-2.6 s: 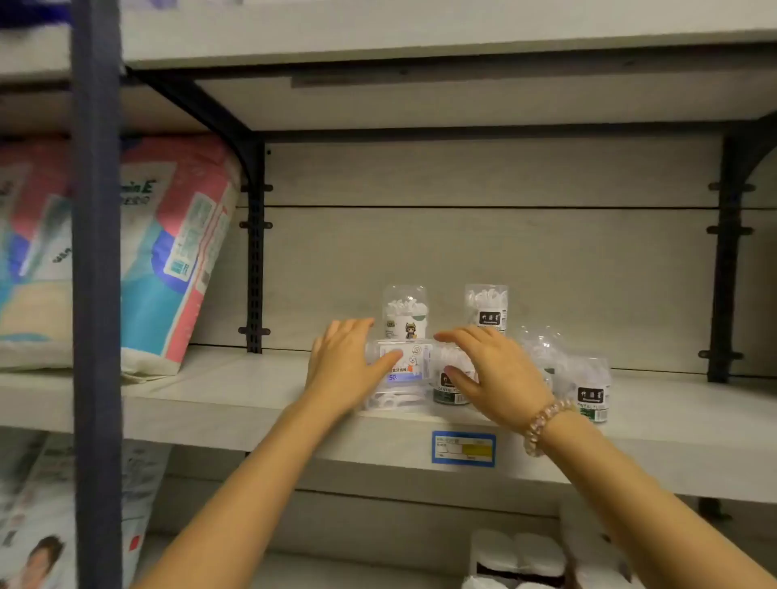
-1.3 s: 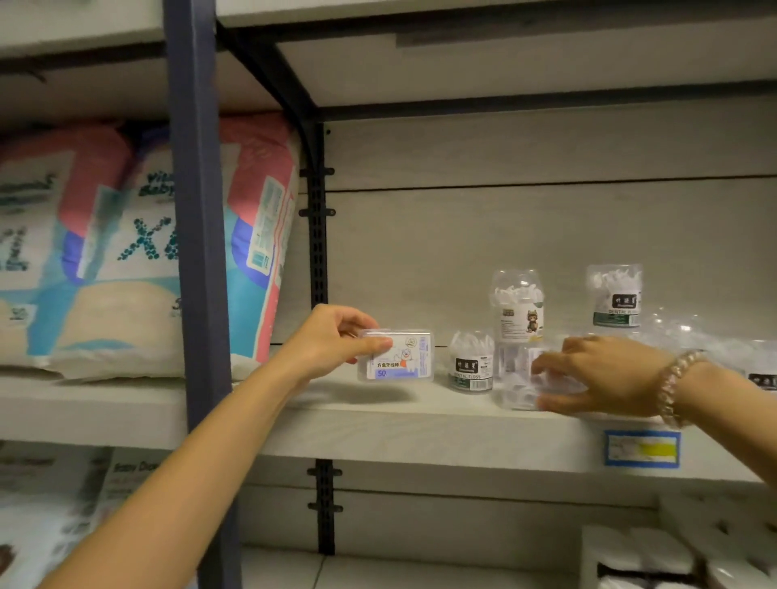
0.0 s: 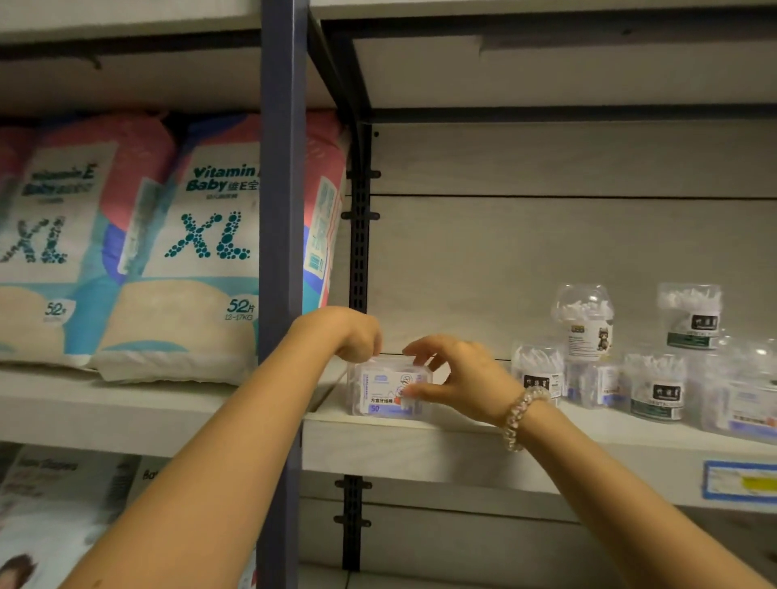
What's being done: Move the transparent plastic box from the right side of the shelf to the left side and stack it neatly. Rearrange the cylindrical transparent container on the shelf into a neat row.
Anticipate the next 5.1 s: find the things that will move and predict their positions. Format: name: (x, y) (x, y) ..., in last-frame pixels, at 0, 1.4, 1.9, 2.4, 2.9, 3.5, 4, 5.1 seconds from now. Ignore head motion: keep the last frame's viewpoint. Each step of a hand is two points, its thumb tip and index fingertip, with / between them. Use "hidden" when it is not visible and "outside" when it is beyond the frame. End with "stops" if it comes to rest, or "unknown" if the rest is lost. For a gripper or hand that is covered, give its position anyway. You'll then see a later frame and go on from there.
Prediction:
clear plastic box with purple label: (391, 391) (367, 385) stops
clear plastic box with purple label: (743, 407) outside outside (410, 380) (376, 391) (368, 393) stops
round floss jar with black and green label: (690, 316) (690, 316) (690, 316) (690, 316) (690, 316) (690, 316) (690, 316) outside
left hand: (349, 349)/(372, 356) (662, 388)/(657, 385) (721, 373)/(707, 324) (393, 365)/(388, 320) (351, 398)/(362, 358) (582, 418)/(578, 407) (769, 406)/(746, 401) outside
right hand: (400, 388)/(399, 345) outside/(758, 361) outside/(747, 340) (425, 371)/(413, 340) (375, 385)/(379, 357) (596, 402)/(578, 371) outside outside

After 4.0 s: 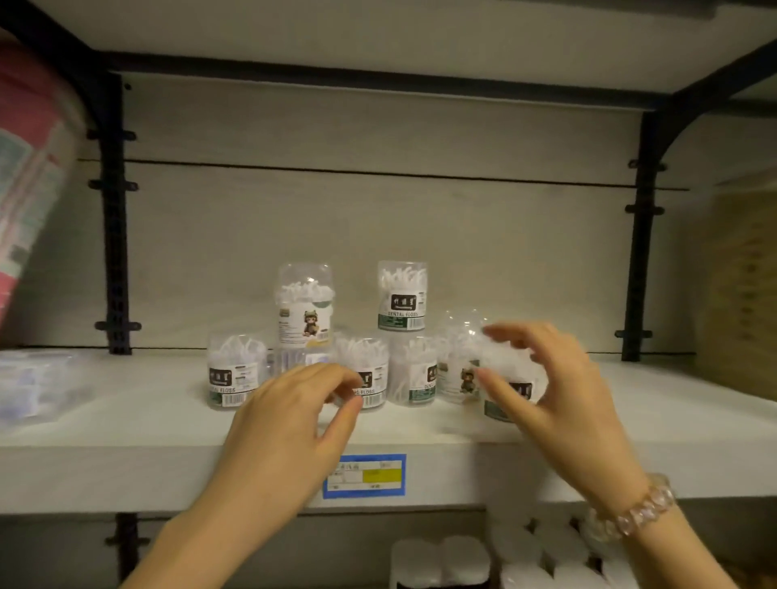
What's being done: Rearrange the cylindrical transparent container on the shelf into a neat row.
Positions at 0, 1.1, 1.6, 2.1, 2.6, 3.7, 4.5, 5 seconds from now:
round floss jar with black and green label: (236, 370) (236, 370) (236, 370) (236, 370) (236, 370) (238, 370) (308, 331) (649, 337)
round floss jar with black and green label: (402, 295) (535, 372) (554, 380) (557, 379) (618, 375) hidden hidden (618, 375)
round floss jar with black and green label: (511, 386) (630, 378) (656, 380) stops
round floss jar with black and green label: (414, 369) (414, 369) (417, 367) (421, 366) (579, 388) hidden (584, 381) (584, 381)
left hand: (375, 392)/(375, 387) (573, 369)/(519, 311) (525, 314)/(473, 281) (445, 352)/(411, 314) (604, 375)/(575, 327) (243, 337)/(249, 324) (365, 329)/(326, 264) (679, 351)/(614, 273)
right hand: (469, 372)/(478, 329) (605, 387)/(584, 335) (609, 375)/(590, 311) (544, 360)/(519, 331) (614, 362)/(573, 329) (356, 350)/(348, 319) (485, 291)/(460, 279) (687, 331)/(652, 286)

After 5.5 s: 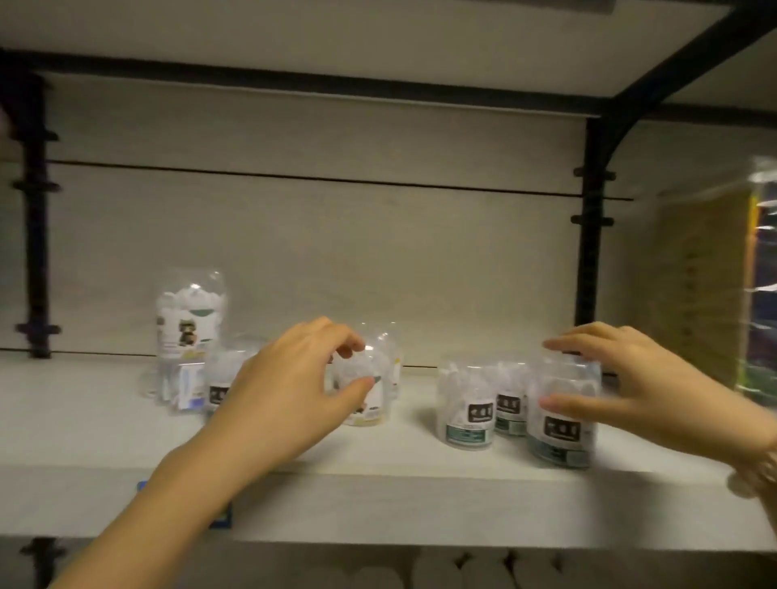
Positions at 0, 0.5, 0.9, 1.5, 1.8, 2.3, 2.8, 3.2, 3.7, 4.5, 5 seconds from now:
clear plastic box with purple label: (189, 385) (189, 385) (198, 394) (210, 386) stops
round floss jar with black and green label: (565, 413) (542, 411) (542, 411) (542, 411) (542, 411) (542, 411) (542, 411) (542, 411) (542, 411) (550, 406) (540, 401)
round floss jar with black and green label: (227, 379) (229, 384) (249, 350) (676, 362) (640, 417) hidden hidden hidden (587, 414) hidden hidden
round floss jar with black and green label: (293, 368) (293, 368) (293, 368) (293, 368) (293, 368) (293, 368) (290, 368) (262, 304) (445, 270) (625, 411) (621, 408)
left hand: (381, 377)/(374, 350) (220, 396)/(202, 349) (234, 406)/(236, 359) (467, 385)/(463, 352) (347, 308)/(356, 310) (196, 369)/(198, 367) (81, 388)/(112, 374) (101, 354)/(131, 325) (453, 312)/(444, 296) (563, 410)/(579, 354) (308, 328)/(310, 329)
right hand: (547, 406)/(523, 337) (215, 365)/(235, 311) (227, 342)/(252, 293) (680, 383)/(646, 295) (627, 434)/(606, 362) (410, 290)/(403, 271) (260, 361)/(289, 333) (267, 311)/(251, 264) (442, 264)/(433, 218) (620, 419)/(607, 355) (377, 344)/(388, 312)

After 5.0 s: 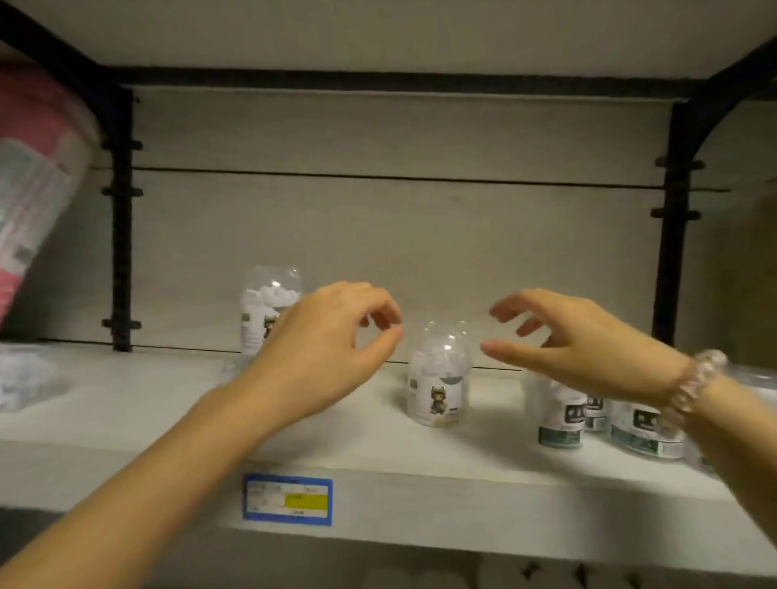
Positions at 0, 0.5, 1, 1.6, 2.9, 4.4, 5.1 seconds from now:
domed clear jar with cartoon figure: (271, 310) (271, 310) (271, 310) (271, 310) (271, 310) (328, 380) (372, 374)
domed clear jar with cartoon figure: (438, 374) (436, 375) (339, 342) (245, 320) (342, 384) (395, 385) (424, 378)
domed clear jar with white cat label: (457, 365) (457, 365) (457, 365) (445, 360) (431, 395) (478, 396) (478, 396)
left hand: (408, 325)/(402, 326) (260, 358)/(264, 357) (333, 374)/(358, 348) (223, 346)/(283, 335) (324, 368)/(317, 320) (348, 380)/(338, 339) (384, 370)/(365, 325)
right hand: (477, 343)/(476, 310) (401, 374)/(428, 323) (318, 310)/(336, 281) (407, 350)/(435, 326) (367, 347)/(413, 337) (378, 359)/(393, 326) (417, 358)/(421, 323)

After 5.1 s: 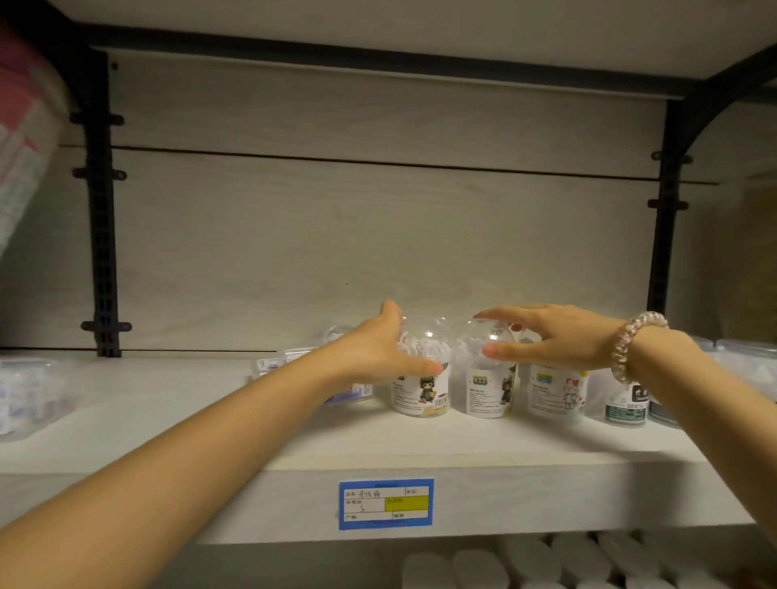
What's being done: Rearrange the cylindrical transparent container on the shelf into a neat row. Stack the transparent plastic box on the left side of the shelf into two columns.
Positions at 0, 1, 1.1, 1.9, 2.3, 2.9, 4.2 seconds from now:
clear plastic box with purple label: (340, 379) (340, 379) (340, 379) (298, 384) (256, 391) (183, 348) outside
clear plastic box with purple label: (306, 363) (306, 363) (306, 363) (301, 361) (268, 361) (206, 319) outside
left hand: (444, 363)/(406, 317) (280, 297)/(280, 297) (281, 329)/(276, 323) (295, 407)/(303, 350) (252, 402)/(263, 345) (167, 307)/(201, 310) outside
right hand: (483, 350)/(469, 314) (438, 311)/(420, 287) (414, 318)/(400, 297) (368, 317)/(357, 302) (296, 380)/(291, 337) (238, 375)/(228, 295) (32, 424)/(72, 379)

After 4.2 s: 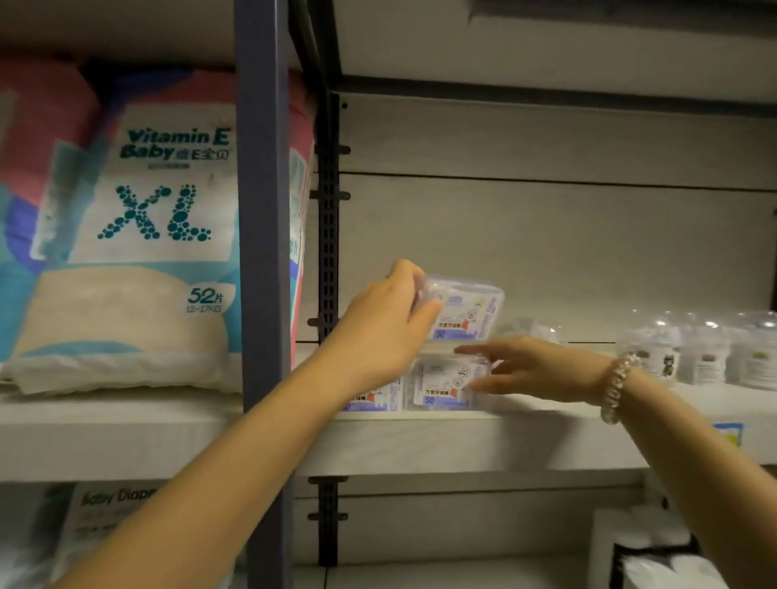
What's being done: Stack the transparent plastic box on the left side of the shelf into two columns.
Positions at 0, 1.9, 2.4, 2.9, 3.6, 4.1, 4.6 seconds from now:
domed clear jar with white cat label: (532, 333) hidden hidden (747, 322) outside outside outside

